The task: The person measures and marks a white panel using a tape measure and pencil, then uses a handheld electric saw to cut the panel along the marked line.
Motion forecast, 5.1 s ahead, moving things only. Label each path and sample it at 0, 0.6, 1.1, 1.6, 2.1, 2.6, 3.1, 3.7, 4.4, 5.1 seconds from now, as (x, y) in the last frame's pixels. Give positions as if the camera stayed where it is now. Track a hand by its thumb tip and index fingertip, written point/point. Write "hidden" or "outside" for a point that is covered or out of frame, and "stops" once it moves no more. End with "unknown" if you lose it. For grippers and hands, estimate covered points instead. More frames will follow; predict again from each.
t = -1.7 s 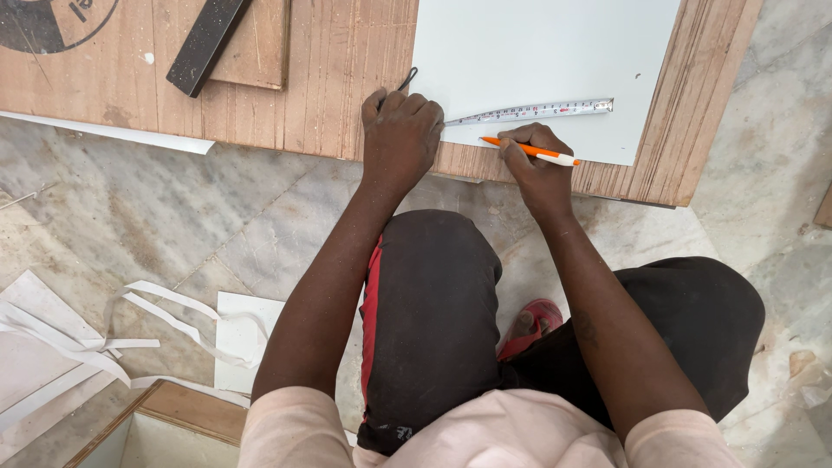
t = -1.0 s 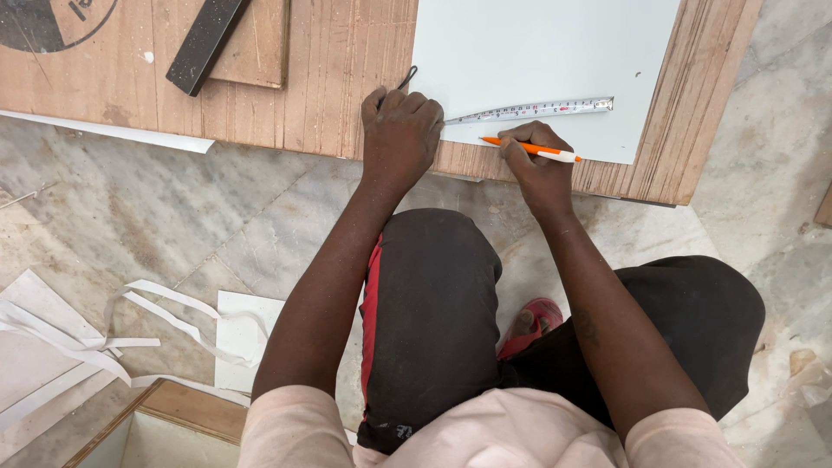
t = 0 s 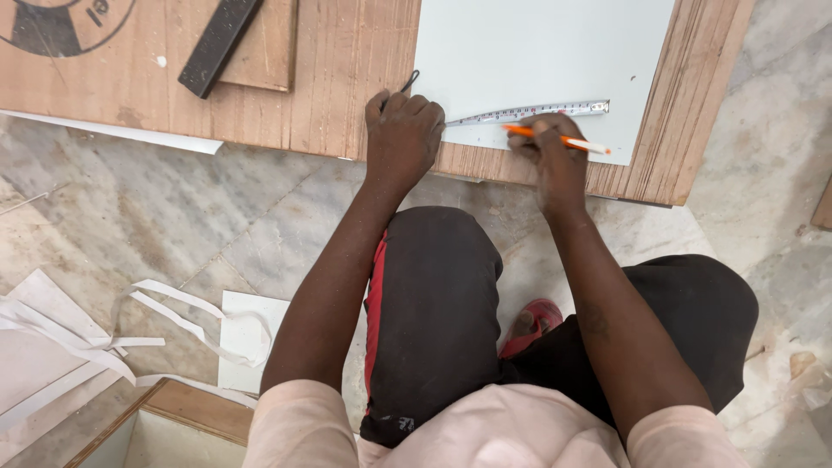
blue tape measure: (501, 114) (497, 108) (509, 136) (536, 186) (534, 162) (532, 161) (538, 165) (537, 165) (537, 166) (542, 173)
orange and white pen: (556, 138) (617, 141) (681, 170) (633, 212) (641, 179) (637, 186) (637, 184) (633, 186) (631, 189) (629, 191)
left hand: (439, 124)/(437, 121) (435, 119)/(431, 119) (496, 97)/(491, 90) (537, 184)/(548, 191) (545, 166)/(563, 180) (545, 161)/(561, 176) (549, 170)/(561, 185) (545, 171)/(560, 183) (542, 171)/(557, 185) (420, 167)/(429, 147)
right hand: (538, 124)/(525, 123) (579, 148)/(623, 114) (640, 164)/(643, 136) (613, 212)/(622, 204) (635, 189)/(639, 181) (636, 185)/(639, 180) (638, 189)/(640, 181) (633, 191)/(635, 183) (630, 192)/(634, 190) (632, 196)/(632, 190)

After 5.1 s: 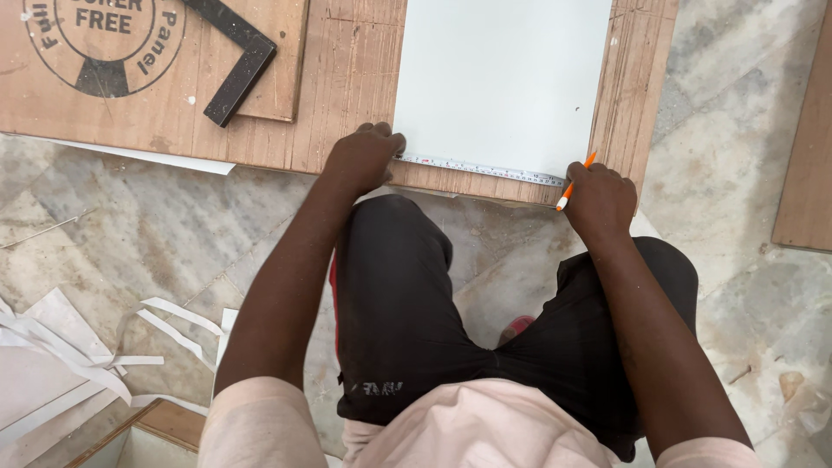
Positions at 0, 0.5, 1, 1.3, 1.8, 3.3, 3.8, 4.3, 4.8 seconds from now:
blue tape measure: (494, 170) (483, 171) (478, 168) (478, 170) (476, 172) (473, 174) (476, 164) (500, 122) outside
orange and white pen: (573, 183) (571, 185) (570, 185) (568, 187) (569, 188) (565, 189) (569, 175) (619, 142) outside
left hand: (388, 170)/(395, 153) (390, 165)/(383, 157) (383, 160)/(377, 154) (382, 159)/(377, 156) (384, 158)/(378, 156) (379, 162)/(375, 160) (378, 154)/(371, 151) (382, 122)/(375, 118) outside
right hand: (576, 187)/(576, 182) (574, 187)/(573, 183) (570, 188)/(572, 185) (571, 191)/(572, 186) (569, 190)/(570, 186) (564, 190)/(565, 187) (569, 179)/(570, 172) (617, 141)/(615, 140) outside

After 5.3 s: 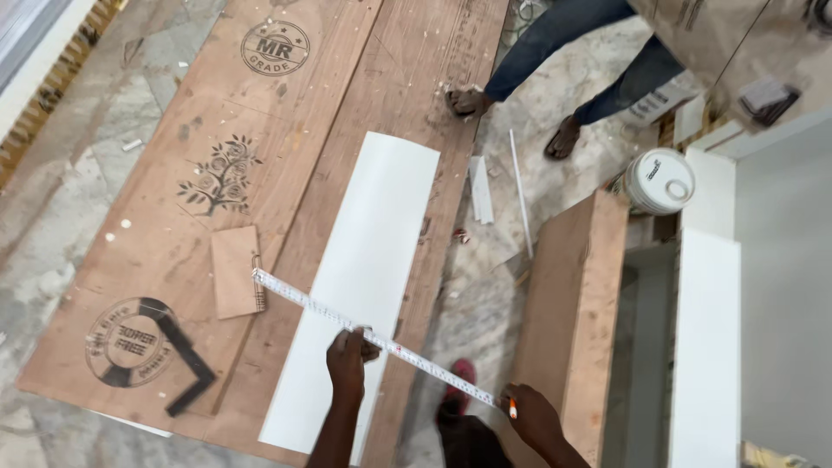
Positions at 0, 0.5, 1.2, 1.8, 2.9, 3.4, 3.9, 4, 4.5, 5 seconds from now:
blue tape measure: (387, 346) (436, 212) (389, 140) (355, 133) (345, 134) (345, 136) (342, 128) (342, 127) (330, 121) (332, 126)
orange and white pen: (512, 407) (544, 235) (437, 150) (410, 147) (398, 143) (392, 140) (388, 131) (387, 128) (334, 108) (332, 113)
left hand: (359, 330)/(370, 333) (421, 203)/(429, 206) (365, 127)/(347, 117) (336, 117)/(320, 109) (332, 124)/(316, 117) stops
right hand: (501, 402)/(508, 401) (536, 234)/(539, 237) (432, 151)/(432, 150) (403, 149)/(405, 150) (390, 144)/(393, 146) (387, 144)/(386, 141) (380, 133)/(381, 128) (379, 129)/(378, 127) (325, 110)/(325, 109) (323, 115)/(324, 114)

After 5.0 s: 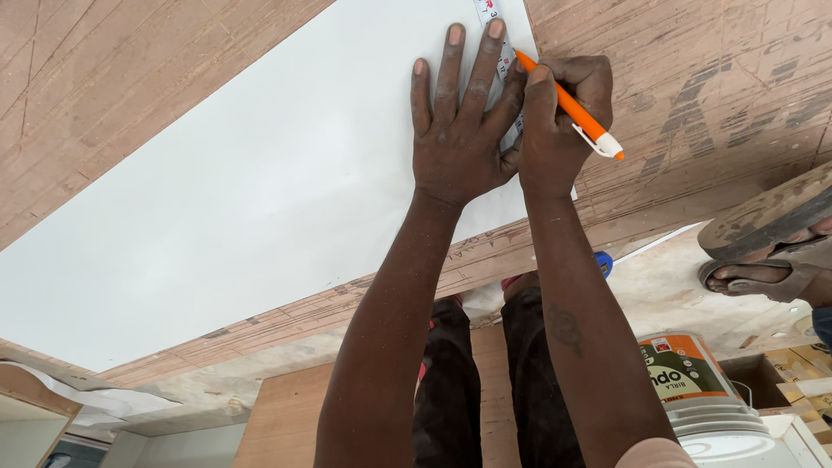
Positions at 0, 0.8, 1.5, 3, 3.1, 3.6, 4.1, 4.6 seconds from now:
blue tape measure: (511, 130) (505, 54) (501, 56) (501, 56) (501, 58) (527, 125) (602, 214) (616, 338)
orange and white pen: (569, 105) (570, 94) (565, 97) (566, 98) (566, 100) (579, 189) (679, 313) (699, 434)
left hand: (543, 119)/(524, 60) (544, 106)/(522, 47) (543, 113)/(520, 51) (540, 107)/(520, 51) (540, 113)/(518, 54) (525, 122)/(516, 61) (587, 134)/(569, 66) (583, 288)/(494, 233)
right hand: (543, 71)/(548, 75) (541, 59)/(543, 61) (540, 62)/(541, 65) (541, 65)/(543, 71) (540, 64)/(542, 71) (561, 156)/(579, 142) (625, 300)/(673, 282) (662, 412)/(699, 393)

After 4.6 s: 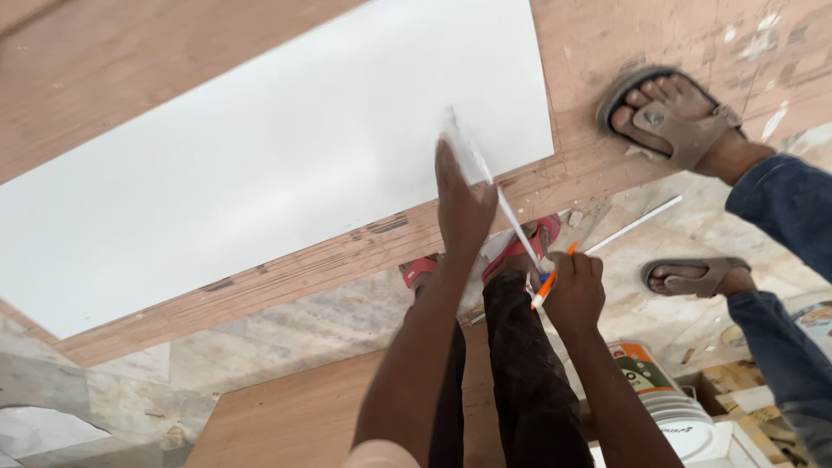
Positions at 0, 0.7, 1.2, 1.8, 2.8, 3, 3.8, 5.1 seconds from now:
blue tape measure: (510, 218) outside outside outside hidden hidden outside outside
orange and white pen: (551, 279) outside outside (133, 425) outside (94, 73) outside (92, 122)
black L-shaped try square: hidden hidden outside outside outside (180, 27) outside outside
long plywood strip: hidden outside outside outside outside outside outside (160, 12)
left hand: (493, 185)/(442, 142) (447, 421)/(465, 425) (268, 451)/(293, 396) outside outside outside outside outside
right hand: (533, 271)/(553, 254) outside/(453, 444) outside/(252, 453) (116, 420)/(132, 396) outside (92, 64)/(118, 71) outside (89, 95)/(107, 97)

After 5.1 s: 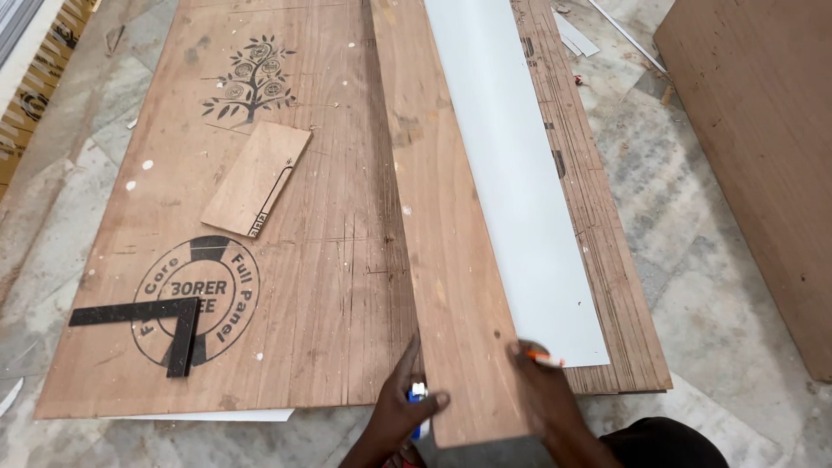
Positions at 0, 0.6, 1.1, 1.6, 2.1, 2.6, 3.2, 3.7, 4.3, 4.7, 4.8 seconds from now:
blue tape measure: (417, 400) (399, 388) (402, 371) (424, 385) (404, 389) (411, 393) (405, 389) (411, 364) (396, 376) (402, 417) (393, 426)
orange and white pen: (542, 358) (513, 357) (506, 342) (520, 382) (502, 408) (496, 424) (486, 423) (494, 393) (495, 397) (497, 441) (492, 451)
long plywood strip: (439, 208) (430, 209) (439, 198) (460, 186) (443, 162) (445, 208) (443, 209) (451, 204) (446, 194) (439, 207) (440, 209)
left hand: (444, 391)/(414, 332) (428, 384)/(400, 334) (429, 367)/(402, 317) (449, 381)/(423, 332) (430, 382)/(405, 336) (438, 391)/(410, 336) (431, 390)/(402, 335) (436, 367)/(410, 311) (427, 377)/(397, 321) (433, 414)/(405, 353) (421, 423)/(394, 371)
right hand: (513, 347)/(509, 350) (488, 344)/(487, 344) (485, 332)/(483, 333) (506, 364)/(516, 354) (482, 386)/(505, 355) (478, 441)/(493, 385) (485, 429)/(490, 385) (481, 396)/(499, 361) (482, 375)/(488, 369) (482, 412)/(487, 407) (478, 420)/(476, 420)

